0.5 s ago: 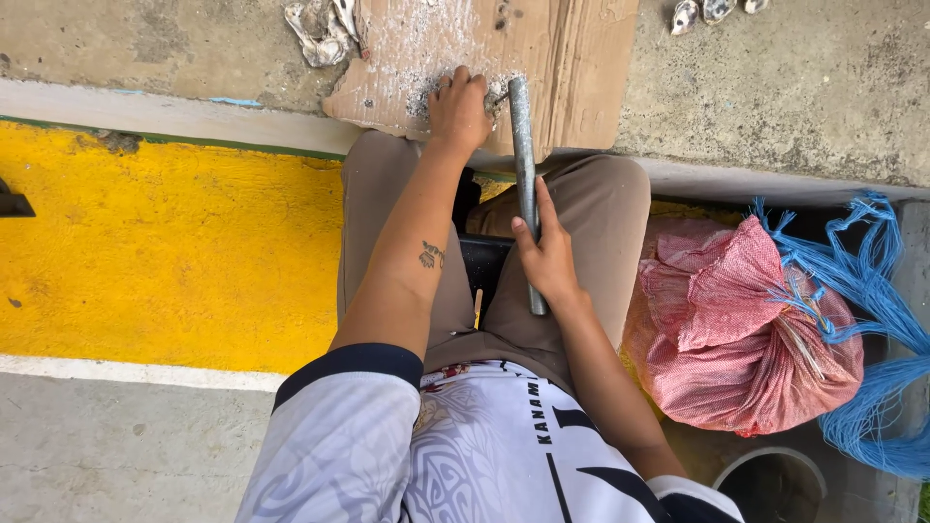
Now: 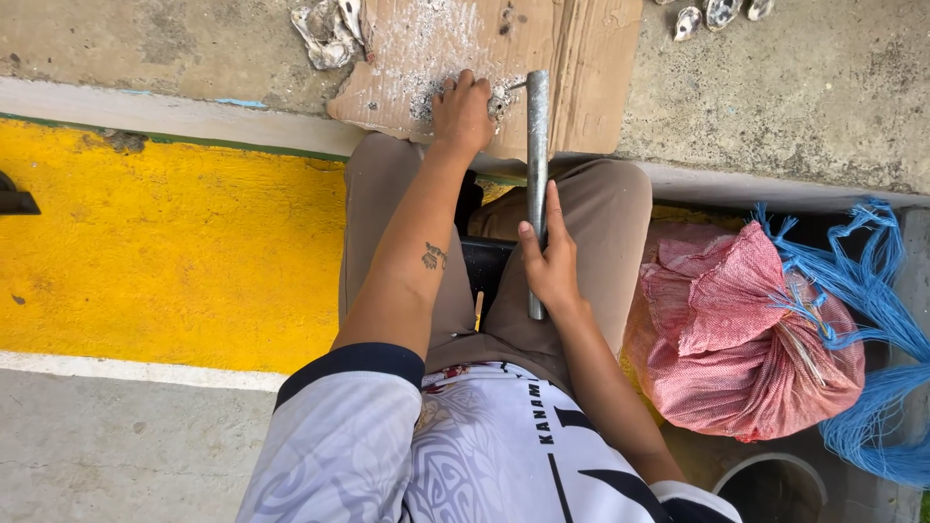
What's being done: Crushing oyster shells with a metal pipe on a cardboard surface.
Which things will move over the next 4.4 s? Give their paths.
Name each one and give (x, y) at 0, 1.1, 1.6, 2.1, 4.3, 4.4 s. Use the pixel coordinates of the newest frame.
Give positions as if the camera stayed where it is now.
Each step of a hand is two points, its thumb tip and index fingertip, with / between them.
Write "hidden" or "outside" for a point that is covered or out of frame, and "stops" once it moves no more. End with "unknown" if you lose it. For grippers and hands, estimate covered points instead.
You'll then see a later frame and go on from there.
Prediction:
gray metal pipe with a spike: (536, 193) (536, 197) (529, 202) (538, 192) (558, 207) (558, 210)
left hand: (487, 125)/(486, 97) (489, 125)/(486, 97) (488, 127)/(485, 98) (488, 124)/(486, 98) outside outside
right hand: (523, 222)/(555, 182) (524, 225)/(555, 183) (521, 227)/(551, 184) (526, 226)/(556, 185) (543, 224)/(569, 191) (544, 222)/(568, 191)

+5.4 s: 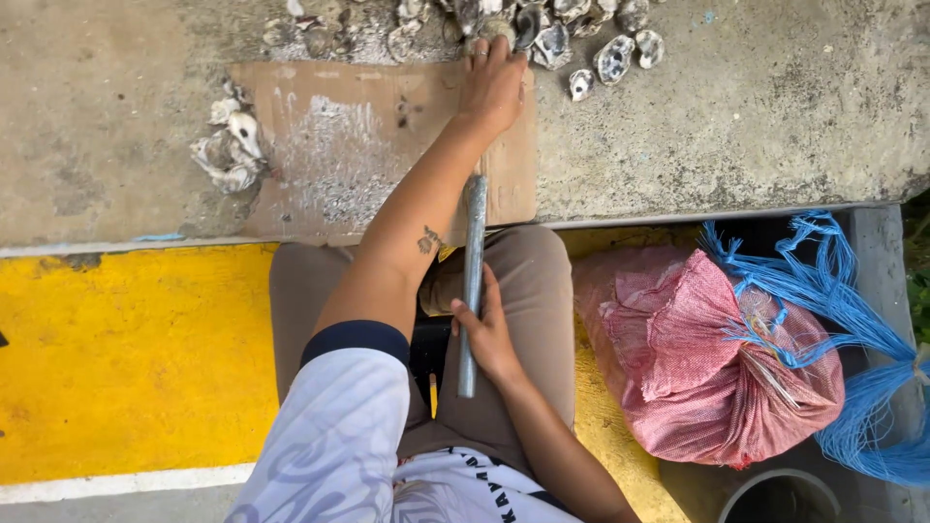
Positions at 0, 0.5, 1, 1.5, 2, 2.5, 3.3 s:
gray metal pipe with a spike: (472, 285) (468, 299) (470, 292) (469, 307) (458, 306) (453, 288) (465, 275)
tan-gray oyster shell: hidden hidden (419, 159) (409, 188) (417, 199) (415, 194) (415, 189)
left hand: (520, 90)/(522, 66) (542, 66)/(551, 49) (409, 161)/(413, 166) (409, 204)/(393, 172) (420, 212)/(406, 179) stops
right hand: (456, 301)/(483, 262) (452, 298)/(480, 254) (466, 306)/(478, 271) (459, 329)/(485, 284) (447, 328)/(473, 284) (442, 327)/(469, 282) (453, 320)/(480, 276)

